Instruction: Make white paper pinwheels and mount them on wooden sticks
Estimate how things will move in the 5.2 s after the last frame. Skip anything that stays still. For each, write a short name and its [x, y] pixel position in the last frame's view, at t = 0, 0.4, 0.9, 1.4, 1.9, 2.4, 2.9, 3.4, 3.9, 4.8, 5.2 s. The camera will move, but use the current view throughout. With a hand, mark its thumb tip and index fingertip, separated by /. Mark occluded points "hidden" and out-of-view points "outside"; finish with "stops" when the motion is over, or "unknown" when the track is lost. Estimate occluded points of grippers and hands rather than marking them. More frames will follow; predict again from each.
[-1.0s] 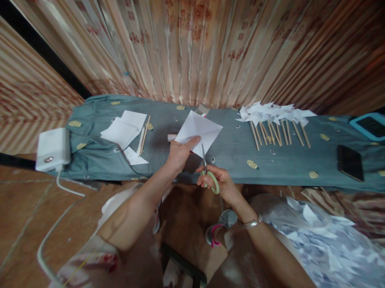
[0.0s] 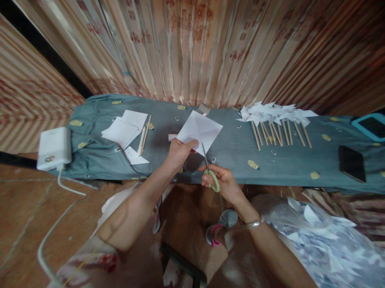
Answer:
white paper square: [200, 133] [201, 135] [202, 135] [203, 136] [203, 136] [200, 134] [213, 156] [227, 156] [233, 145] [197, 128] [196, 129]
green-handled scissors: [208, 167] [209, 167] [209, 166] [209, 165] [209, 166] [206, 168] [245, 151] [252, 148] [260, 147] [213, 167] [212, 167]
left hand: [200, 142]/[197, 140] [201, 144]/[199, 142] [202, 145]/[200, 142] [203, 146]/[200, 143] [203, 145]/[200, 142] [202, 138]/[198, 135] [211, 158]/[208, 156] [216, 164]/[212, 167] [225, 160]/[222, 158] [191, 128]/[195, 131] [191, 128]/[195, 132]
right hand: [202, 176]/[200, 172] [202, 175]/[201, 171] [202, 174]/[202, 171] [202, 174]/[202, 171] [201, 175]/[202, 171] [199, 178]/[200, 174] [227, 157]/[234, 149] [236, 151]/[244, 147] [243, 146]/[250, 145] [208, 175]/[204, 171] [205, 177]/[203, 173]

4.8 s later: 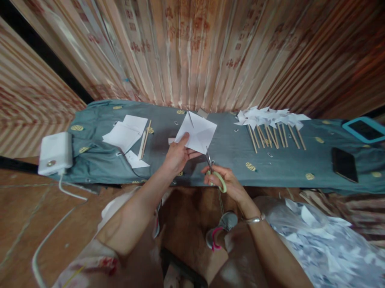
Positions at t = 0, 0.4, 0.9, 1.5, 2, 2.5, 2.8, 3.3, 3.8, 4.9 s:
green-handled scissors: [212, 170] [211, 170] [211, 170] [210, 170] [210, 169] [210, 169] [210, 169] [210, 169] [210, 168] [197, 163]
left hand: [190, 132]/[195, 135] [191, 133]/[194, 136] [192, 133]/[195, 136] [191, 133]/[195, 136] [190, 134]/[195, 136] [191, 136]/[196, 138] [191, 136]/[196, 138] [192, 137]/[197, 139] [193, 139]/[197, 140] [194, 140]/[196, 141]
right hand: [207, 177]/[203, 174] [205, 179]/[202, 175] [204, 180]/[203, 175] [203, 181]/[203, 175] [202, 181]/[203, 175] [203, 180]/[204, 174] [202, 180]/[204, 174] [203, 180]/[204, 173] [202, 179]/[203, 173] [187, 172]/[190, 170]

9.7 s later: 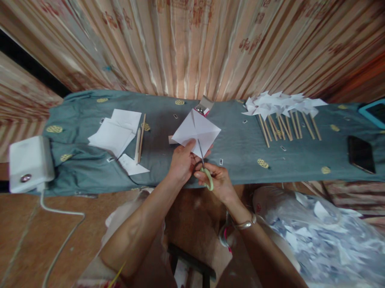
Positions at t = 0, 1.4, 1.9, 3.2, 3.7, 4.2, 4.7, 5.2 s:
white paper square: [196, 133] [218, 160] [219, 152] [211, 137] [213, 138] stops
green-handled scissors: [203, 166] [248, 158] [247, 158] [224, 179] [224, 179] stops
left hand: [198, 139]/[202, 137] [218, 159]/[215, 165] [229, 166]/[223, 159] [215, 147]/[210, 145] [217, 148]/[210, 145] [216, 149]/[211, 145] [217, 150]/[211, 146] [219, 151]/[213, 147]
right hand: [193, 176]/[198, 175] [232, 168]/[235, 159] [230, 164]/[235, 158] [219, 190]/[214, 185] [218, 189]/[214, 185] [218, 189]/[215, 184] stops

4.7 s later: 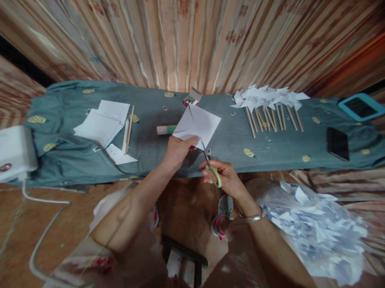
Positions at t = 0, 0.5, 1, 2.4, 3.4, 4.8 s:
white paper square: [197, 126] [199, 128] [200, 130] [192, 125] [205, 139] [201, 137]
green-handled scissors: [208, 163] [210, 162] [210, 163] [217, 165] [233, 136] [238, 139]
green and white glue stick: [168, 130] [168, 130] [168, 130] [168, 130] [168, 130] [223, 124]
white glue stick cap: [161, 130] [161, 130] [161, 130] [161, 130] [161, 130] [211, 130]
left hand: [201, 138]/[197, 135] [203, 139]/[199, 136] [204, 141]/[199, 139] [197, 137]/[192, 133] [198, 146]/[197, 140] [189, 132]/[190, 132]
right hand: [200, 174]/[200, 170] [201, 172]/[201, 169] [202, 173]/[202, 169] [208, 173]/[212, 165] [233, 142]/[238, 139] [222, 121]/[219, 129]

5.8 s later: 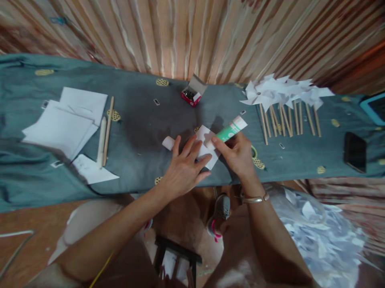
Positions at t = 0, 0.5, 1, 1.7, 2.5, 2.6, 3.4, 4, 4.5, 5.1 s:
green and white glue stick: [229, 131] [220, 132] [219, 133] [212, 136] [217, 141] [217, 142] [220, 136] [216, 133] [212, 134] [212, 138]
right hand: [213, 139]/[222, 141] [207, 140]/[218, 137] [206, 140]/[217, 138] [201, 144]/[210, 138] [205, 148]/[214, 142] [206, 148]/[215, 142] [207, 144]/[217, 139] [203, 141]/[213, 137] [201, 143]/[209, 139] [200, 147]/[209, 142]

